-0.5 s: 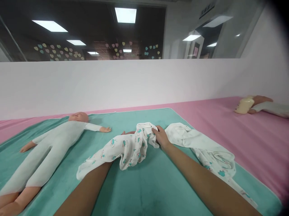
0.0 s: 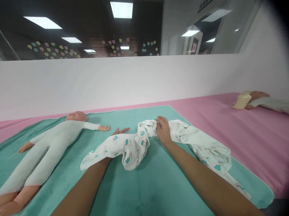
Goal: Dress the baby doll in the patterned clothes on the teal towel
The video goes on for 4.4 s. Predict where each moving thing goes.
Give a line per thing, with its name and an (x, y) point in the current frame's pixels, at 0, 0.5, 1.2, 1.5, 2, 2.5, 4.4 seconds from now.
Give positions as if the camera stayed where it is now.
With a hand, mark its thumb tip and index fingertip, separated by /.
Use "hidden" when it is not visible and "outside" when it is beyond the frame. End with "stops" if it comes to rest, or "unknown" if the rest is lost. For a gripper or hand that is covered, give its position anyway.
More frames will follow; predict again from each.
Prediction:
teal-patterned baby pants: (127, 146) (127, 133) (131, 140) (147, 120) (184, 102) (179, 121) (177, 122)
teal-patterned baby shirt: (205, 149) (205, 149) (205, 149) (205, 149) (205, 149) (205, 149) (137, 146)
left hand: (119, 128)/(129, 127) (121, 130)/(125, 124) (126, 139)/(132, 140) (125, 131)/(132, 130) (126, 133)/(131, 132) (127, 134)/(131, 133) (133, 143)/(138, 145)
right hand: (159, 123)/(154, 121) (134, 152)/(130, 139) (136, 146)/(137, 145) (158, 117)/(156, 118) (190, 97)/(193, 99) (181, 121)/(186, 123) (155, 127)/(153, 124)

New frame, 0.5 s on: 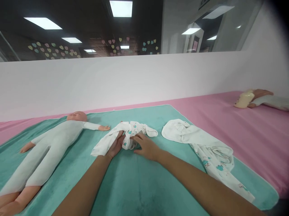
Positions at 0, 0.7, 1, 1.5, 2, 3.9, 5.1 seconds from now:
teal-patterned baby pants: (127, 133) (130, 140) (146, 120) (186, 101) (180, 121) (178, 122) (178, 122)
teal-patterned baby shirt: (205, 148) (205, 148) (205, 148) (205, 148) (205, 148) (137, 146) (135, 141)
left hand: (121, 130)/(125, 124) (127, 139)/(132, 140) (125, 131)/(132, 130) (126, 133)/(131, 132) (127, 134)/(131, 133) (133, 144)/(138, 145) (119, 128)/(126, 128)
right hand: (135, 152)/(131, 139) (136, 146)/(137, 145) (158, 116)/(156, 117) (191, 96)/(194, 98) (182, 121)/(187, 122) (156, 127)/(153, 123) (157, 124)/(159, 128)

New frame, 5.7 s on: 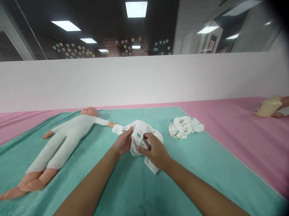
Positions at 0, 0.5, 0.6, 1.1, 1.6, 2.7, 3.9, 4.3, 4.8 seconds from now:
teal-patterned baby shirt: (143, 137) (152, 133) (153, 135) (142, 146) (140, 140) (139, 140) (140, 138) (142, 136) (142, 135)
left hand: (133, 127)/(141, 126) (135, 130)/(136, 128) (133, 130)/(133, 129) (128, 133)/(128, 126) (127, 133)/(124, 125) (127, 132)/(126, 125) (125, 134)/(126, 127) (126, 132)/(127, 129) (139, 139)/(141, 137)
right hand: (142, 144)/(144, 140) (162, 129)/(161, 132) (169, 126)/(165, 129) (157, 124)/(158, 128) (151, 120)/(152, 122) (160, 126)/(159, 126) (163, 122)/(162, 121) (166, 120)/(165, 118) (156, 125)/(153, 124)

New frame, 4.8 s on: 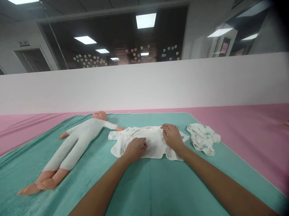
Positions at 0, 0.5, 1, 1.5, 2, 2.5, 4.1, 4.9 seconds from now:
teal-patterned baby shirt: (150, 142) (149, 141) (150, 140) (150, 146) (151, 144) (149, 147) (159, 146) (159, 146)
baby doll with white body: (84, 133) (84, 133) (84, 133) (84, 133) (84, 133) (84, 133) (83, 136) (107, 146)
left hand: (146, 147)/(148, 145) (147, 154)/(151, 152) (141, 151)/(143, 153) (149, 149)/(143, 158) (150, 158)/(147, 162) (136, 144)/(139, 140) (77, 130)/(82, 136) (94, 145)/(96, 140)
right hand: (165, 132)/(161, 131) (173, 157)/(166, 151) (185, 151)/(176, 153) (181, 155)/(175, 157) (153, 153)/(150, 145) (150, 136)/(151, 131) (88, 134)/(96, 126) (128, 144)/(122, 132)

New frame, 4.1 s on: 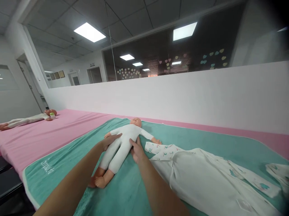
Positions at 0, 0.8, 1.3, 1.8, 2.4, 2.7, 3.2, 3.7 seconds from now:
teal-patterned baby shirt: (208, 180) (208, 180) (208, 180) (208, 180) (169, 173) (174, 174) (174, 174) (178, 172)
baby doll with white body: (124, 139) (165, 170) (231, 190) (213, 178) (215, 184) (218, 185) (215, 186) (224, 183)
left hand: (123, 133)/(125, 140) (151, 162)/(145, 152) (220, 187)/(215, 181) (167, 148)/(168, 148) (163, 154)/(164, 153) (166, 160)/(170, 155) (165, 149)/(164, 154) (173, 149)/(171, 156)
right hand: (131, 139)/(136, 132) (205, 182)/(183, 155) unknown

